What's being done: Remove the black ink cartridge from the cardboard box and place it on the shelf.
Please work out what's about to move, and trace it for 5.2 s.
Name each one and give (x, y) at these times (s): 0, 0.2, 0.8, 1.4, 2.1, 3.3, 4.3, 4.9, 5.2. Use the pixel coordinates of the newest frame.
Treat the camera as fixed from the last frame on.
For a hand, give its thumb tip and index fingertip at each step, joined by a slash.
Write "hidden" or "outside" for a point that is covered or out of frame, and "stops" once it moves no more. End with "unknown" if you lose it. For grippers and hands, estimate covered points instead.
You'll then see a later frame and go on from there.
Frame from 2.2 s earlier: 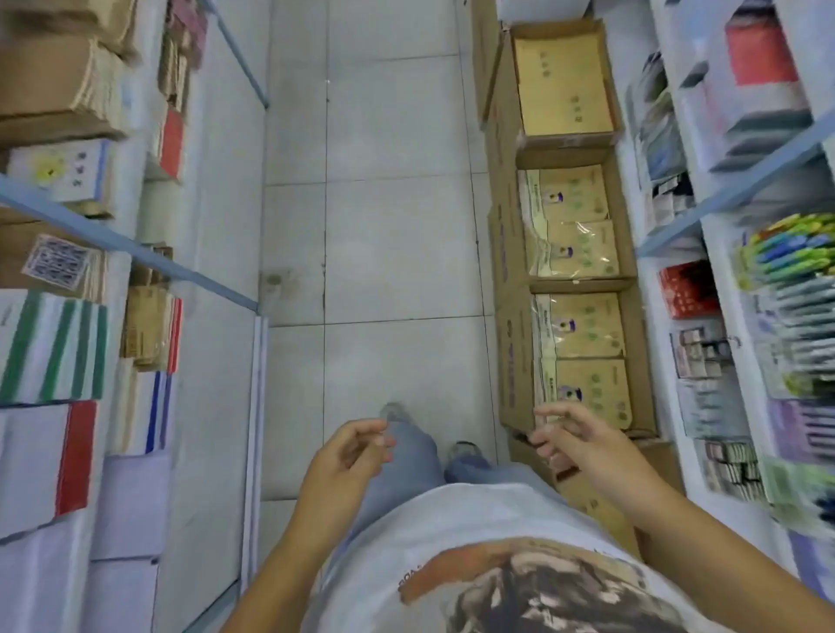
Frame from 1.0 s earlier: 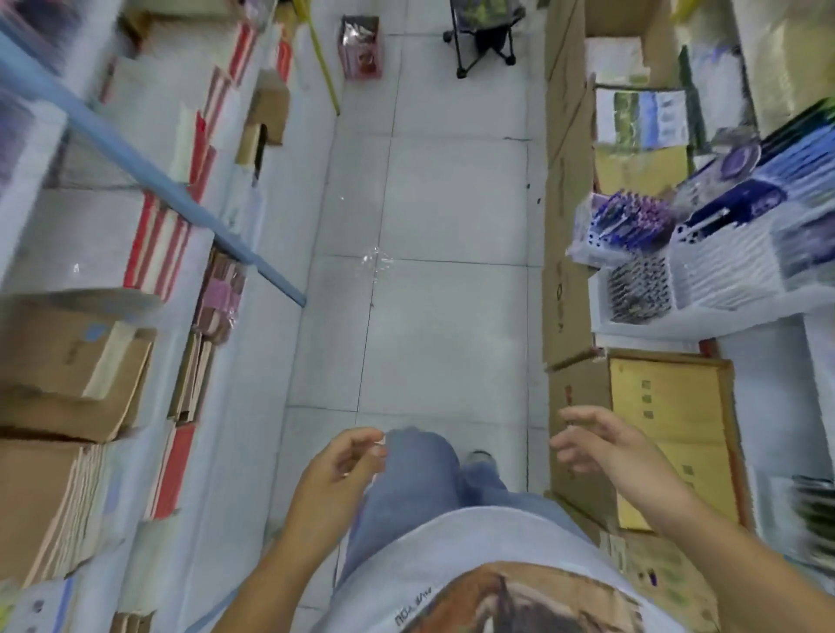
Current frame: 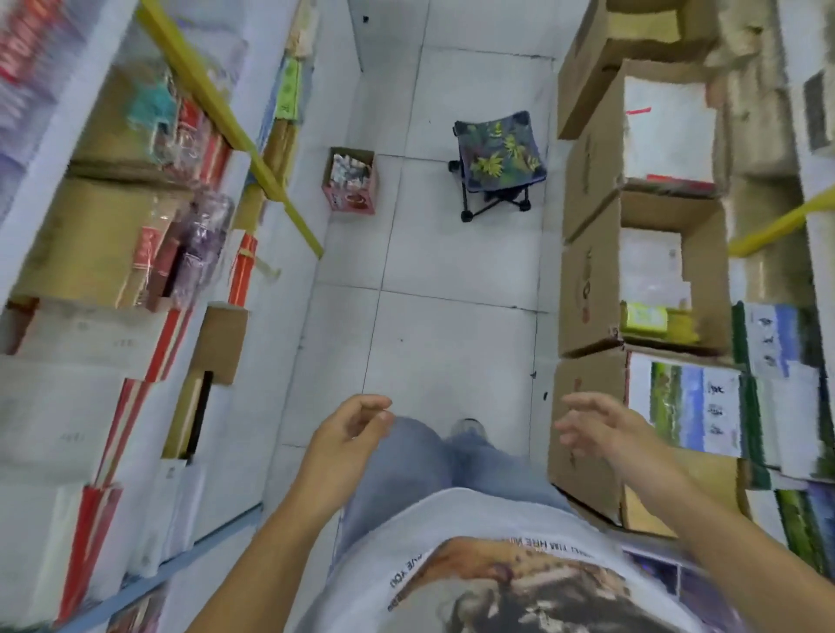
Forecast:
left hand: (381, 415)/(390, 406) (351, 334)/(359, 324) (338, 88)/(342, 81) (296, 52)/(296, 41) (325, 68)/(325, 66) (358, 191)/(349, 191) (351, 189)/(343, 197) (339, 121)/(331, 126) (329, 101)/(324, 102)
right hand: (570, 417)/(559, 403) (519, 278)/(508, 271) (473, 88)/(462, 85) outside outside (345, 185)/(335, 181) (337, 175)/(328, 176) (325, 120)/(320, 121) (326, 90)/(318, 89)

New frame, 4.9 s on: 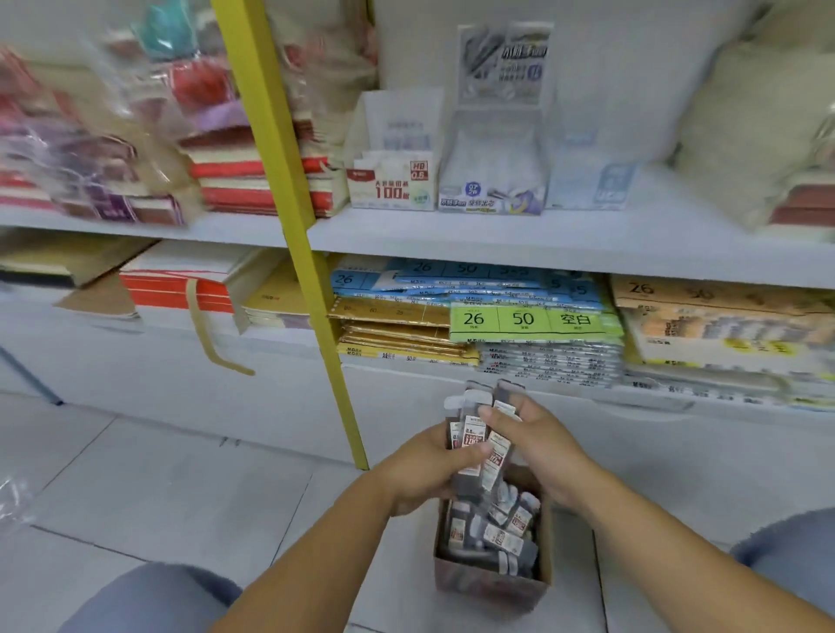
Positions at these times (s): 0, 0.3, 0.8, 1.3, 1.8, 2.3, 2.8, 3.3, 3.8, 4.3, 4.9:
black cartridge case with white cap: hidden hidden (435, 241) (370, 76) (375, 122) (361, 109) (340, 91) (340, 91) hidden hidden hidden
black cartridge case with white cap: hidden hidden hidden (332, 157) (332, 165) (344, 160) (376, 171) (388, 71) (378, 123) (364, 116) (340, 103)
black cartridge case with white cap: hidden (432, 375) (391, 238) (314, 170) (312, 176) (320, 174) (300, 155) (314, 161) (315, 161) (317, 150) (372, 68)
black cartridge case with white cap: hidden hidden hidden (301, 180) (297, 184) (305, 179) (283, 163) (296, 167) (293, 169) (290, 161) (305, 176)
black cartridge case with white cap: hidden hidden hidden hidden (292, 155) (301, 150) (276, 135) (293, 143) (285, 137) (281, 128) (287, 146)
left hand: (494, 445)/(494, 433) (460, 381)/(465, 374) (414, 224)/(425, 217) (331, 176)/(329, 163) (325, 179)/(324, 166) (334, 174)/(336, 164) (322, 150)/(329, 160) (318, 147)/(334, 175) (312, 148)/(325, 150) (314, 137)/(329, 136) (305, 151)/(324, 148)
right hand: (480, 407)/(480, 399) (471, 363)/(472, 343) (440, 214)/(437, 208) (374, 54)/(369, 36) (377, 96)/(372, 80) (325, 90)/(319, 71) (356, 160)/(335, 141) (393, 42)/(404, 15) (373, 96)/(372, 84) (333, 85)/(319, 79) (376, 40)/(373, 24)

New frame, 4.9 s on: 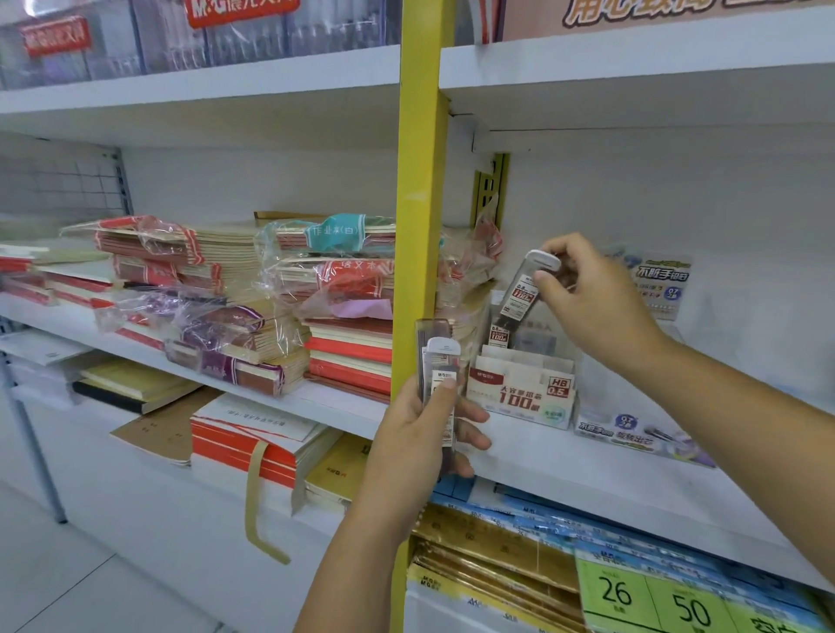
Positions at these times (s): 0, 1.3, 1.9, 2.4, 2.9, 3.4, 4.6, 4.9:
black cartridge case with white cap: (441, 393) (510, 354) (504, 310) (497, 325) stops
black cartridge case with white cap: (432, 363) (455, 371) (450, 374) (469, 377) (528, 397) (551, 287) (516, 316) (516, 316)
left hand: (451, 372)/(471, 371) (472, 376)/(490, 380) (450, 384)/(464, 376) (468, 386)/(479, 376) (511, 383)/(511, 354) (538, 403)/(526, 347) (586, 591)/(583, 536) outside
right hand: (533, 270)/(534, 258) (525, 313)/(521, 306) (503, 284)/(509, 266) (517, 288)/(497, 289) (538, 396)/(540, 380) (553, 282)/(565, 243) (637, 488)/(626, 483) outside

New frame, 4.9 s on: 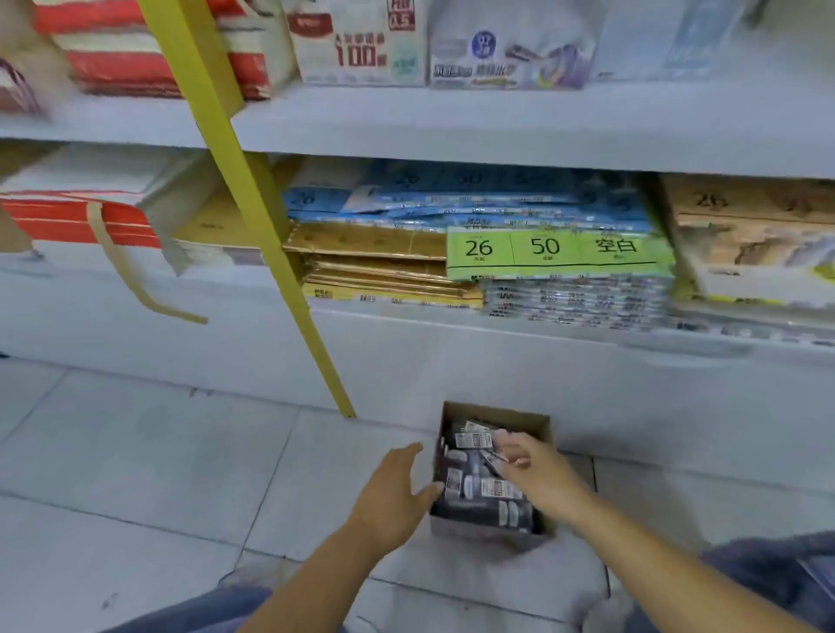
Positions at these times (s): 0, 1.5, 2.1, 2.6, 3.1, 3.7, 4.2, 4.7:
black cartridge case with white cap: hidden hidden hidden hidden hidden (503, 389) (489, 319) (423, 206)
left hand: (439, 479)/(416, 439) (435, 500)/(440, 469) (435, 502)/(441, 471) (435, 502)/(439, 471) (435, 503)/(439, 473) (461, 398)/(454, 386) (471, 291)/(475, 253) (402, 222)/(401, 221)
right hand: (494, 466)/(488, 444) (479, 451)/(477, 444) (486, 479)/(487, 456) (479, 491)/(486, 471) (492, 478)/(491, 464) (501, 427)/(489, 405) (484, 358)/(464, 323) (444, 200)/(461, 169)

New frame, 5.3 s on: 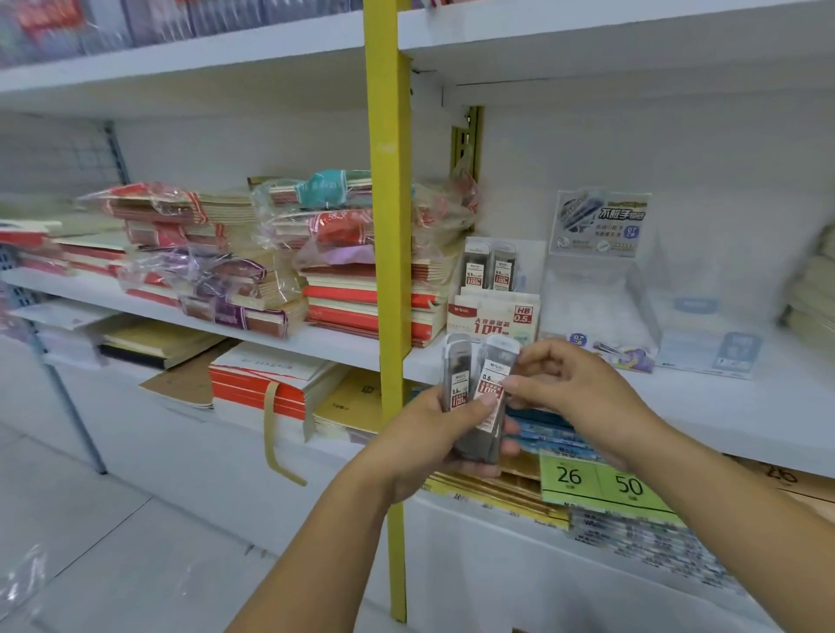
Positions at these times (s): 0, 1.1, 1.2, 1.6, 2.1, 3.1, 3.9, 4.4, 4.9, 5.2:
black cartridge case with white cap: (491, 397) (500, 267) (497, 270) (481, 260) (481, 260) hidden hidden hidden hidden hidden
black cartridge case with white cap: hidden (454, 337) (452, 335) (459, 332) (508, 235) hidden (501, 269) stops
black cartridge case with white cap: hidden (427, 335) (423, 332) (430, 330) (429, 324) (464, 335) (531, 265) (528, 273) stops
black cartridge case with white cap: hidden hidden hidden hidden hidden (434, 325) (452, 316) (467, 310) (508, 294) (539, 226)
left hand: (495, 392)/(507, 394) (452, 333)/(458, 326) (449, 331)/(457, 323) (458, 330)/(467, 324) (455, 326)/(456, 331) (461, 329)/(471, 318) (458, 309)/(469, 308) (470, 311)/(483, 308) (508, 308)/(515, 296) (517, 322)/(506, 274)
right hand: (500, 383)/(508, 361) (498, 258)/(503, 237) (502, 254)/(504, 235) (463, 277)/(457, 262) (518, 215)/(521, 196) (483, 265)/(471, 253) (528, 247)/(523, 238) (532, 240)/(528, 235) (515, 269)/(503, 243) (545, 208)/(554, 185)

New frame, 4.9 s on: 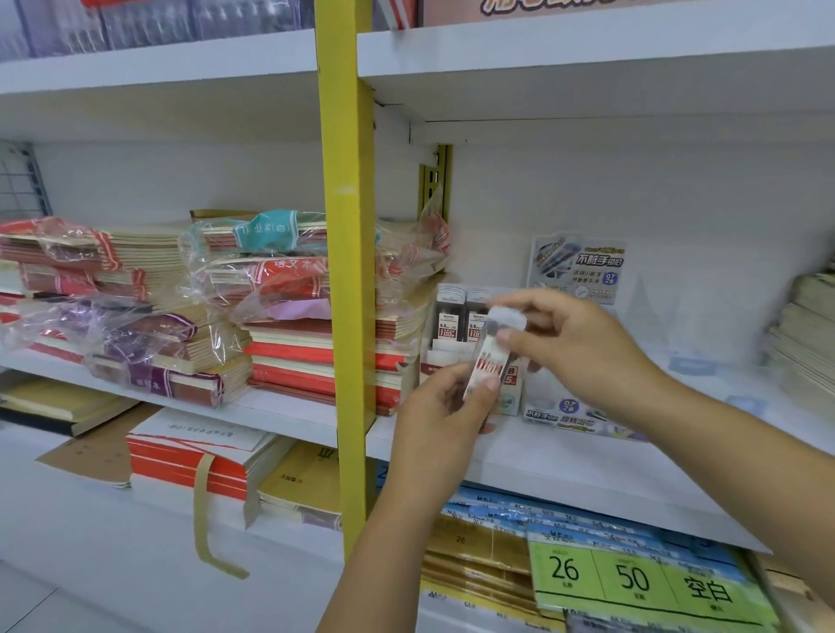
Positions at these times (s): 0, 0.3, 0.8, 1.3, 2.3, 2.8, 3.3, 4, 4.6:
black cartridge case with white cap: (492, 358) (524, 278) (509, 325) stops
bunch of black cartridge cases: hidden hidden hidden hidden outside outside outside (561, 611) (517, 502)
left hand: (492, 375)/(501, 361) (502, 387)/(487, 332) (503, 394)/(489, 338) (512, 460)/(514, 426) outside outside outside (591, 632)/(587, 570) (558, 529)/(538, 486)
right hand: (500, 329)/(485, 299) (529, 258)/(539, 234) (512, 295)/(513, 289) (587, 399)/(581, 379) outside outside outside (570, 554)/(556, 525) (548, 456)/(555, 434)

